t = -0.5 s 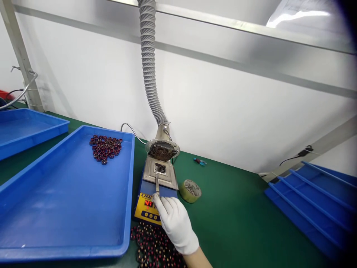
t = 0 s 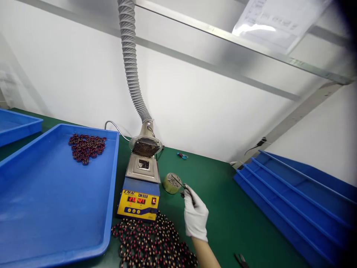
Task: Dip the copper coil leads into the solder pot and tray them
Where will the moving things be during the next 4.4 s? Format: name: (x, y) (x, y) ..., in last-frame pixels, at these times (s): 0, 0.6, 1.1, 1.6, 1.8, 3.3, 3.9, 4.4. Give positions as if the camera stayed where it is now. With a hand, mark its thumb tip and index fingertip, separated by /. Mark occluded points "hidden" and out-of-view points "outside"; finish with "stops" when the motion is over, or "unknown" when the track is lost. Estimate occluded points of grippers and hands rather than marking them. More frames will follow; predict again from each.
flat metal scraper: (179, 183) (180, 184) (183, 187) (190, 192) (202, 191) (182, 188) stops
copper coil in metal ring: hidden hidden hidden hidden hidden hidden (180, 209) (168, 215)
right hand: (186, 193)/(184, 186) (187, 190)/(185, 188) (190, 195)/(184, 190) (201, 205)/(194, 199) (212, 200)/(205, 197) (211, 223)/(204, 203) (181, 208)/(181, 192) (177, 215)/(172, 212)

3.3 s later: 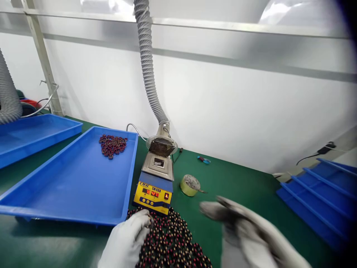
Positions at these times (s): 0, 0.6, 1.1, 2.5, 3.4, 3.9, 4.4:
copper coil in metal ring: hidden (181, 192) (169, 194) (159, 188) (161, 192) (163, 194) (165, 196)
left hand: (142, 226)/(149, 220) (169, 192)/(182, 175) (169, 199)/(173, 187) (150, 183)/(151, 168) (158, 194)/(165, 186) (154, 192)/(161, 191) (152, 194)/(160, 192)
right hand: (212, 211)/(209, 195) (180, 190)/(184, 180) (177, 194)/(173, 193) (165, 187)/(160, 180) (167, 190)/(160, 182) (168, 191)/(163, 184) (168, 195)/(163, 183)

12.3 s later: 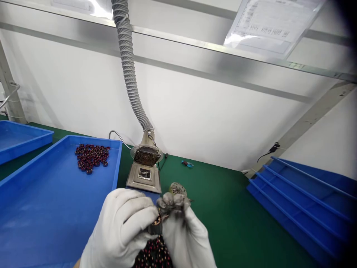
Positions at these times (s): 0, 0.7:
copper coil in metal ring: (156, 225) (145, 215)
left hand: (151, 227)/(157, 215) (128, 196)/(134, 200)
right hand: (184, 203)/(176, 201) (151, 215)/(145, 201)

